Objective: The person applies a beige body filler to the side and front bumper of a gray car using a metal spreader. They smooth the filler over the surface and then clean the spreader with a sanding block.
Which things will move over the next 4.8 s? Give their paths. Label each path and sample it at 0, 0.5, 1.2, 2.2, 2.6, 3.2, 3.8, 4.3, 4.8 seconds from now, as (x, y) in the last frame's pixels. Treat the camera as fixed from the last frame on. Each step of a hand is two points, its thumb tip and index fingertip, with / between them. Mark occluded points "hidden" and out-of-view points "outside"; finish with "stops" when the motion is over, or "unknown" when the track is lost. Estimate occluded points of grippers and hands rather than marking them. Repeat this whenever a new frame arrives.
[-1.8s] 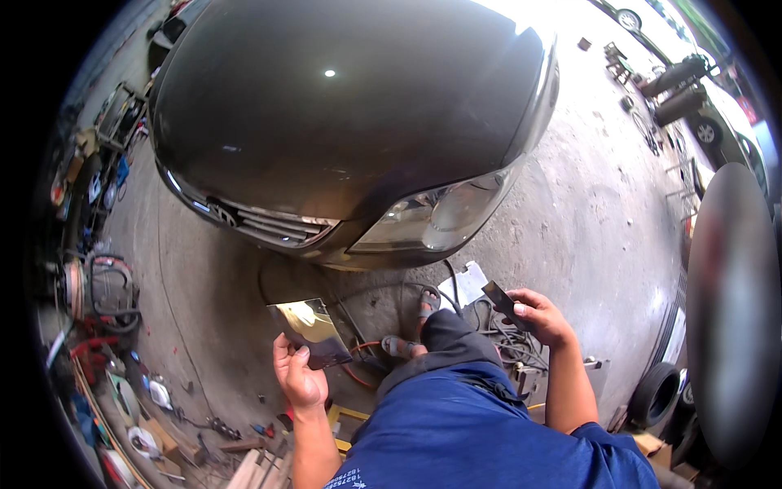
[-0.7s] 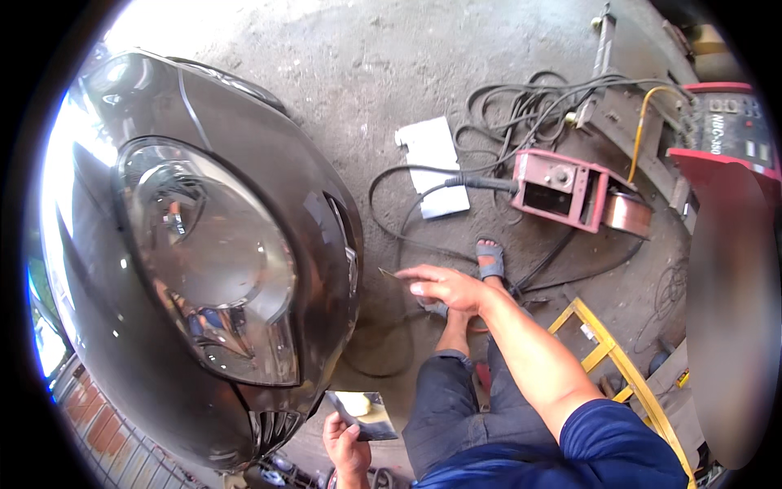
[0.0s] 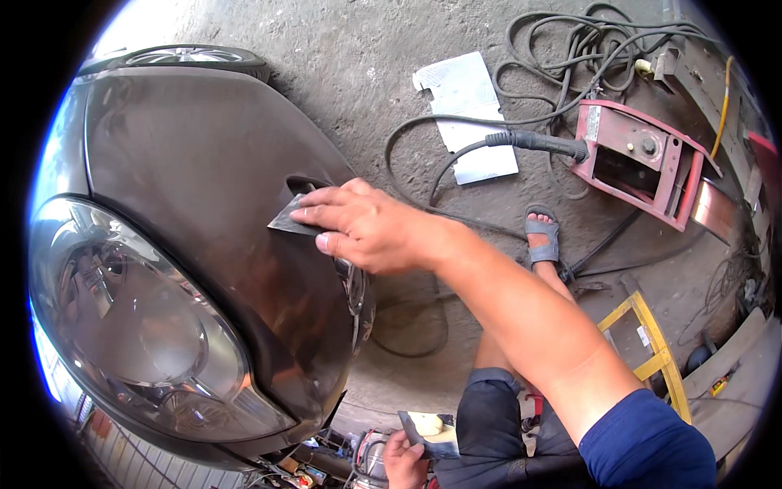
metal plate with beige filler: (431, 434) (429, 432) (428, 435) (353, 409) (330, 393) (322, 377) (333, 416) (316, 426) (314, 425)
dark flat spreader: (303, 219) (294, 211) (314, 249) (380, 373) (402, 354) (378, 372) (285, 208) (324, 286) (354, 299)
left hand: (415, 448)/(411, 428) (414, 446)/(409, 426) (413, 448)/(410, 428) (358, 433)/(333, 411) (341, 423)/(310, 404) (352, 415)/(316, 391) (353, 447)/(307, 428) (339, 453)/(292, 434) (334, 456)/(288, 434)
right hand: (324, 243)/(301, 216) (317, 235)/(296, 207) (335, 277)/(312, 247) (413, 408)/(383, 380) (424, 390)/(407, 365) (402, 404)/(379, 387) (309, 230)/(288, 206) (341, 323)/(318, 293) (373, 333)/(354, 298)

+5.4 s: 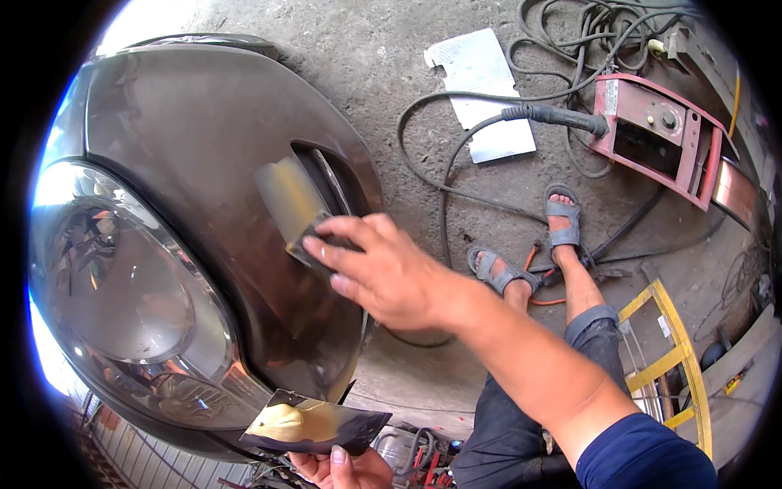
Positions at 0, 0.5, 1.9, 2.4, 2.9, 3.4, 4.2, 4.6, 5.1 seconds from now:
metal plate with beige filler: (315, 425) (319, 405) (323, 397) (317, 398) (319, 395) (326, 403) (329, 381) (317, 382) (318, 378)
dark flat spreader: (320, 243) (375, 321) (373, 317) (349, 199) (381, 321) (353, 201) (420, 344) (416, 343) (398, 331)
left hand: (337, 457)/(286, 431) (336, 442)/(289, 410) (336, 426)/(289, 398) (332, 426)/(285, 401) (334, 424)/(287, 395) (340, 432)/(293, 406) (345, 416)/(300, 389) (347, 422)/(300, 402) (343, 423)/(294, 406)
right hand: (340, 282)/(314, 247) (390, 367)/(364, 330) (387, 348)/(366, 315) (372, 238)/(356, 200) (403, 342)/(378, 318) (377, 240)/(361, 204) (450, 372)/(426, 340) (442, 376)/(415, 354) (422, 360)/(396, 341)

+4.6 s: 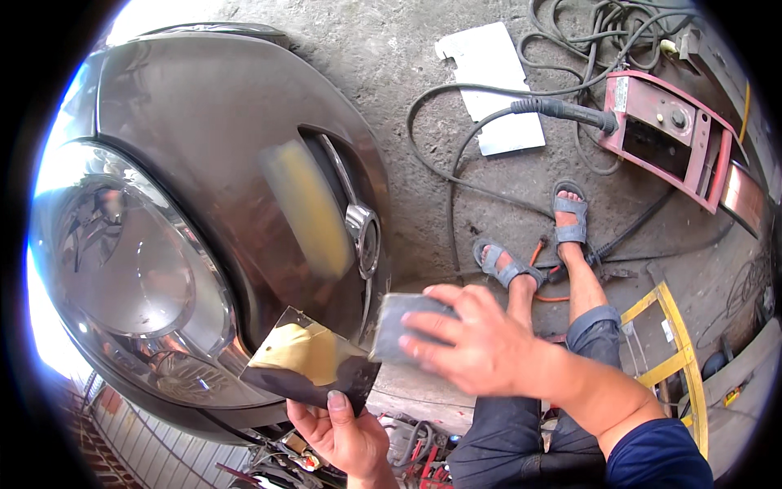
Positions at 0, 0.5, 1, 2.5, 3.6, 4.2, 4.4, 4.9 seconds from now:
metal plate with beige filler: (312, 363) (312, 360) (301, 394) (303, 390) (301, 389) (303, 384) (311, 376) (306, 397)
dark flat spreader: (411, 329) (393, 315) (300, 151) (281, 151) (341, 190) (360, 273) (368, 319) (314, 196)
left hand: (339, 405)/(293, 383) (334, 406)/(288, 386) (326, 420)/(276, 403) (318, 420)/(274, 396) (313, 417)/(267, 390) (316, 414)/(272, 388) (322, 408)/(280, 378) (317, 425)/(272, 400)
right hand: (436, 363)/(409, 339) (416, 346)/(391, 325) (320, 175)/(307, 151) (312, 174)/(290, 152) (370, 230)/(346, 192) (378, 303)/(361, 270) (400, 361)/(370, 324) (343, 246)/(313, 210)

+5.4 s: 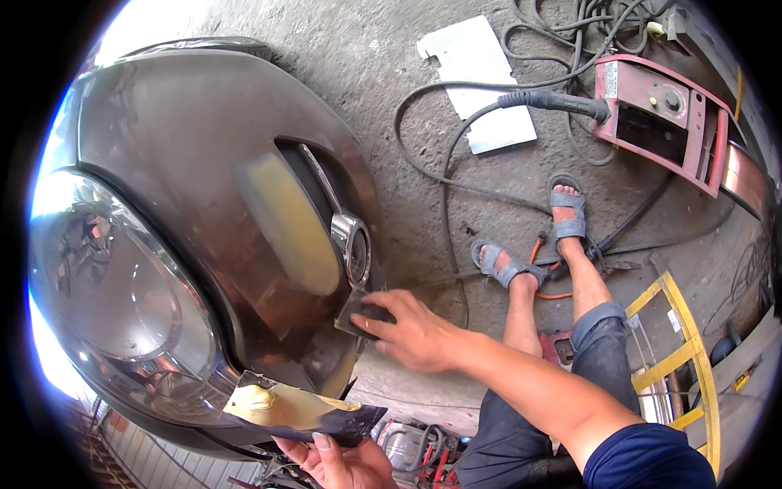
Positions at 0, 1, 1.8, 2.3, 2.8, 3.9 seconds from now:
metal plate with beige filler: (303, 410) (312, 412) (383, 398) outside hidden outside
dark flat spreader: (365, 314) (354, 315) (512, 374) (620, 380) hidden hidden
left hand: (319, 441)/(275, 415) (324, 444)/(282, 417) (381, 446)/(344, 385) outside unknown
right hand: (381, 345)/(355, 315) (371, 346)/(354, 311) (552, 374)/(507, 356) (644, 387)/(609, 323) unknown

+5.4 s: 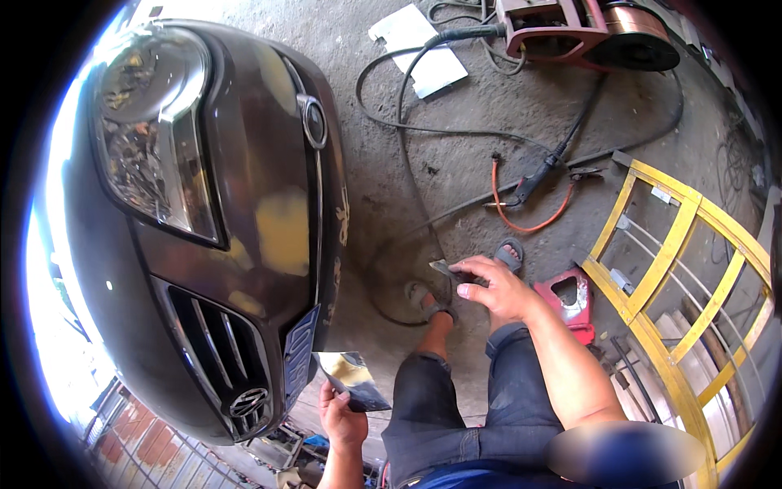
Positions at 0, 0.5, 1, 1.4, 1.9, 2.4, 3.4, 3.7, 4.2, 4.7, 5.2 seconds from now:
metal plate with beige filler: (352, 380) (397, 346) (384, 294) (372, 286) (363, 292) stops
dark flat spreader: (452, 271) (393, 234) (356, 206) (352, 202) (356, 206) (351, 206) (350, 217) (356, 221) stops
left hand: (344, 398)/(337, 371) (387, 357)/(387, 342) (375, 305)/(369, 290) (364, 301)/(356, 284) (356, 307)/(348, 291) (358, 312)/(349, 297) stops
right hand: (461, 292)/(454, 268) (404, 255)/(391, 233) (368, 222)/(350, 214) (363, 218)/(347, 211) (368, 220)/(352, 212) (364, 219)/(346, 211) (364, 231)/(349, 224) (370, 234)/(353, 228) stops

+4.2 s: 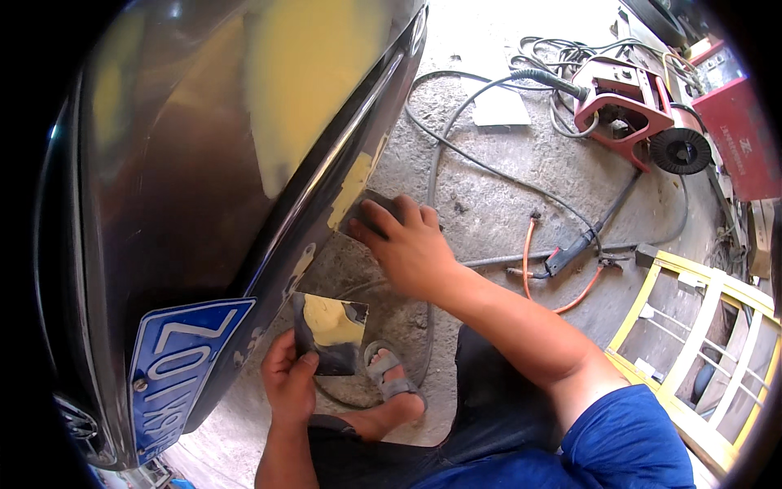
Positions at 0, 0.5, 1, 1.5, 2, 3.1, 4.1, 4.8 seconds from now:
dark flat spreader: (370, 218) (377, 215) (368, 214) (395, 168) (368, 184) (378, 176) (378, 259) (400, 203)
left hand: (311, 358)/(302, 325) (309, 364)/(298, 331) (310, 360)/(297, 326) (316, 359)/(301, 321) (313, 361)/(300, 326) (311, 361)/(297, 327) (318, 354)/(302, 321) (330, 356)/(311, 322)
right hand: (384, 249)/(359, 224) (388, 245)/(364, 218) (383, 246)/(356, 220) (401, 205)/(375, 172) (376, 217)/(356, 188) (397, 208)/(371, 179) (408, 311)/(376, 268) (416, 242)/(386, 209)

